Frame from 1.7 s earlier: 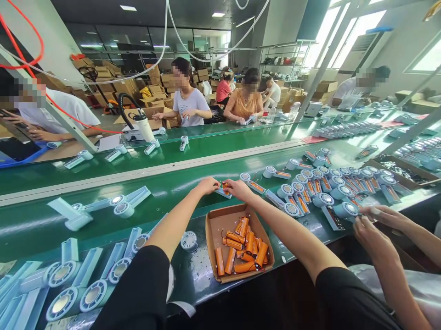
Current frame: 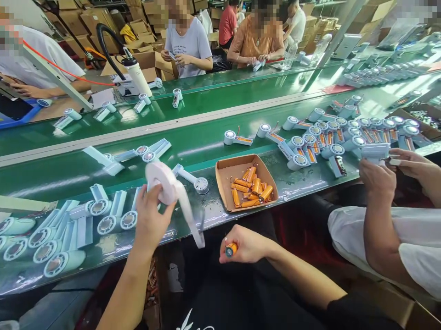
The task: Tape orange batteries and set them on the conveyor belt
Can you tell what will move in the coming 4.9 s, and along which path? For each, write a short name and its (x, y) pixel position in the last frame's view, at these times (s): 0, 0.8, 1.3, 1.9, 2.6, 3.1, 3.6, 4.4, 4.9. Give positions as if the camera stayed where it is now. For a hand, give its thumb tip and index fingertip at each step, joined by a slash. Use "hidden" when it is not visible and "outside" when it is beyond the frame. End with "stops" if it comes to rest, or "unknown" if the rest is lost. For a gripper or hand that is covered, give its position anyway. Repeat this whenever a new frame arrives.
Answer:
white tape roll: (161, 182) (202, 191) (221, 197) (226, 202) (204, 202) stops
orange battery: (232, 248) (255, 204) (248, 204) (249, 202) (335, 193) (343, 212) (284, 147) (260, 142) (251, 140)
light blue fan housing: hidden hidden hidden hidden hidden (286, 148) (236, 141) (238, 137) (245, 140)
left hand: (174, 202)/(169, 186) (192, 207)/(202, 197) (201, 210)/(221, 201) (215, 217)/(229, 208) (247, 183)/(245, 176) (286, 152)/(275, 148) (230, 149)/(229, 146) (238, 141)/(234, 139) (246, 141)/(239, 142)
right hand: (216, 260)/(221, 259) (246, 211)/(240, 204) (235, 210)/(234, 209) (239, 206)/(236, 202) (336, 194)/(329, 186) (342, 211)/(337, 203) (273, 149)/(273, 142) (238, 147)/(235, 145) (279, 139)/(277, 139)

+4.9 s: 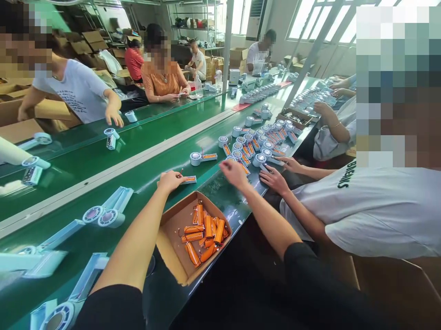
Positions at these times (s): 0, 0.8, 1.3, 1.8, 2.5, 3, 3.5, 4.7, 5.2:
orange battery: hidden hidden hidden hidden (181, 261) (126, 295) outside (260, 233) (200, 195)
left hand: (187, 178)/(181, 181) (191, 174)/(185, 175) (168, 212)/(170, 211) outside outside outside/(149, 322) outside/(146, 320) unknown
right hand: (213, 169)/(213, 167) (243, 172)/(248, 172) (238, 259)/(249, 261) (184, 301)/(198, 306) (182, 246)/(184, 240) (174, 235)/(176, 227) (156, 298)/(152, 278) (239, 233)/(235, 206) (193, 196)/(191, 181)

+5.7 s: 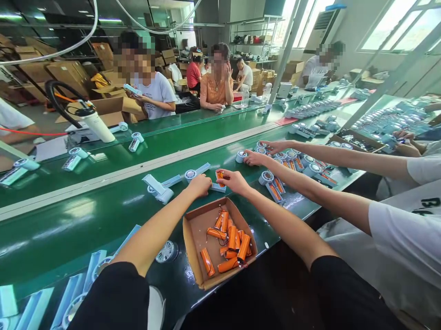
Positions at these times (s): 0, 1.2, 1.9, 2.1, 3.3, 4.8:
white tape roll: (156, 307) (156, 307) (156, 307) (156, 307) (164, 294) (124, 329)
orange battery: (221, 176) (228, 185) hidden hidden (243, 166) (243, 166)
light blue fan housing: (214, 187) (222, 187) (226, 179) (224, 179) (237, 172) (237, 172)
orange battery: hidden hidden hidden hidden (204, 255) (278, 260)
left hand: (216, 186)/(215, 179) (222, 186)/(220, 181) (223, 180)/(223, 173) (165, 276)/(168, 274) (155, 320)/(171, 298) (163, 295)/(174, 278)
right hand: (216, 182)/(215, 174) (227, 189)/(223, 185) (223, 178)/(225, 183) (228, 179)/(225, 180) (206, 251)/(207, 240) (279, 253)/(279, 243)

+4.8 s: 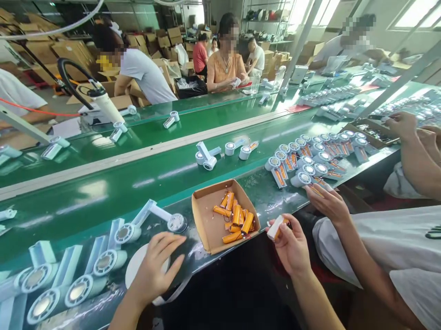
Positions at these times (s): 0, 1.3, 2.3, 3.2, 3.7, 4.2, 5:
white tape roll: (145, 270) (145, 270) (145, 270) (137, 260) (171, 258) (177, 273) (142, 285)
orange battery: (278, 228) (202, 173) hidden (219, 166) stops
light blue fan housing: (232, 148) (194, 182) (196, 172) (209, 165) stops
orange battery: hidden hidden hidden hidden (217, 212) (238, 212) (278, 213)
left hand: (174, 254)/(184, 241) (190, 181)/(189, 176) (195, 172)/(192, 169) (141, 281)/(140, 263) (165, 272)/(181, 257) (169, 276)/(189, 270) (199, 223)/(202, 211)
right hand: (279, 226)/(279, 218) (188, 177)/(191, 172) (185, 179)/(187, 174) outside (208, 223)/(207, 218) unknown

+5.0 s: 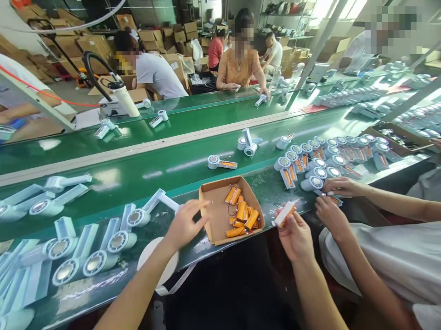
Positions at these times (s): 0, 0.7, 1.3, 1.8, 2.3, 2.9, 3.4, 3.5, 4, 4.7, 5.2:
white tape roll: (158, 261) (158, 261) (158, 261) (158, 261) (158, 261) (158, 261) (158, 261) (158, 261) (158, 261) (155, 268) (181, 246)
orange battery: (285, 214) (277, 215) (273, 236) (269, 215) (222, 164) (220, 165) (216, 165) (215, 165) (222, 161) (233, 156) (233, 156)
light blue fan housing: (249, 146) (249, 146) (270, 151) (204, 168) (211, 168) (215, 172) (212, 167) (211, 166) (213, 161) (223, 157) (223, 157)
left hand: (205, 216)/(209, 205) (253, 159)/(252, 154) (278, 158)/(277, 152) (203, 166)/(202, 163) (205, 177)/(205, 171) (209, 173)/(208, 169) (212, 163)/(210, 161) (214, 162)/(212, 160) (212, 159)/(210, 153) (144, 285)/(159, 267) (189, 254)/(192, 238)
right hand: (288, 216)/(285, 210) (285, 211)/(281, 205) (277, 235)/(273, 225) (267, 217)/(268, 202) (215, 163)/(220, 159) (214, 166)/(214, 163) (212, 171)/(210, 164) (211, 171)/(211, 165) (224, 175)/(221, 174) (232, 205)/(229, 202) (224, 199)/(226, 195)

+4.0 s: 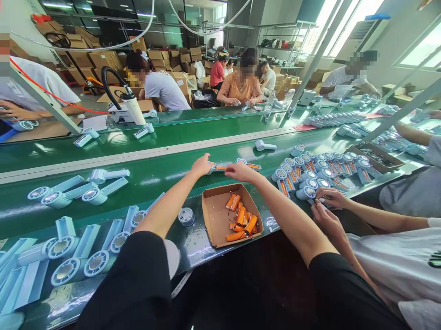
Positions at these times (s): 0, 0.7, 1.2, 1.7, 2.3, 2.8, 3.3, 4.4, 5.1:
white tape roll: (171, 258) (161, 264) (191, 237) (195, 238) (196, 262) hidden hidden (151, 266) (151, 266)
orange battery: (223, 168) (233, 164) stops
light blue fan housing: (214, 168) (223, 164) stops
orange battery: hidden (231, 204) (227, 202) (217, 229) (265, 193) (286, 190) hidden (266, 200) (200, 184)
light blue fan housing: (263, 146) (263, 146) (263, 146) (263, 146) (263, 146) (263, 146) (289, 138) hidden (198, 188)
left hand: (215, 165)/(212, 160) (145, 286)/(161, 267) (192, 253)/(197, 236) (191, 250)/(201, 237) (197, 275)/(196, 256) (238, 184)/(239, 180) (280, 146)/(276, 141) unknown
right hand: (226, 180)/(223, 179) (232, 209)/(229, 207) (227, 200)/(228, 197) (223, 228)/(219, 218) (264, 195)/(265, 193) (270, 200)/(270, 193) (316, 195)/(317, 192) (266, 197)/(269, 189) (208, 187)/(204, 185)

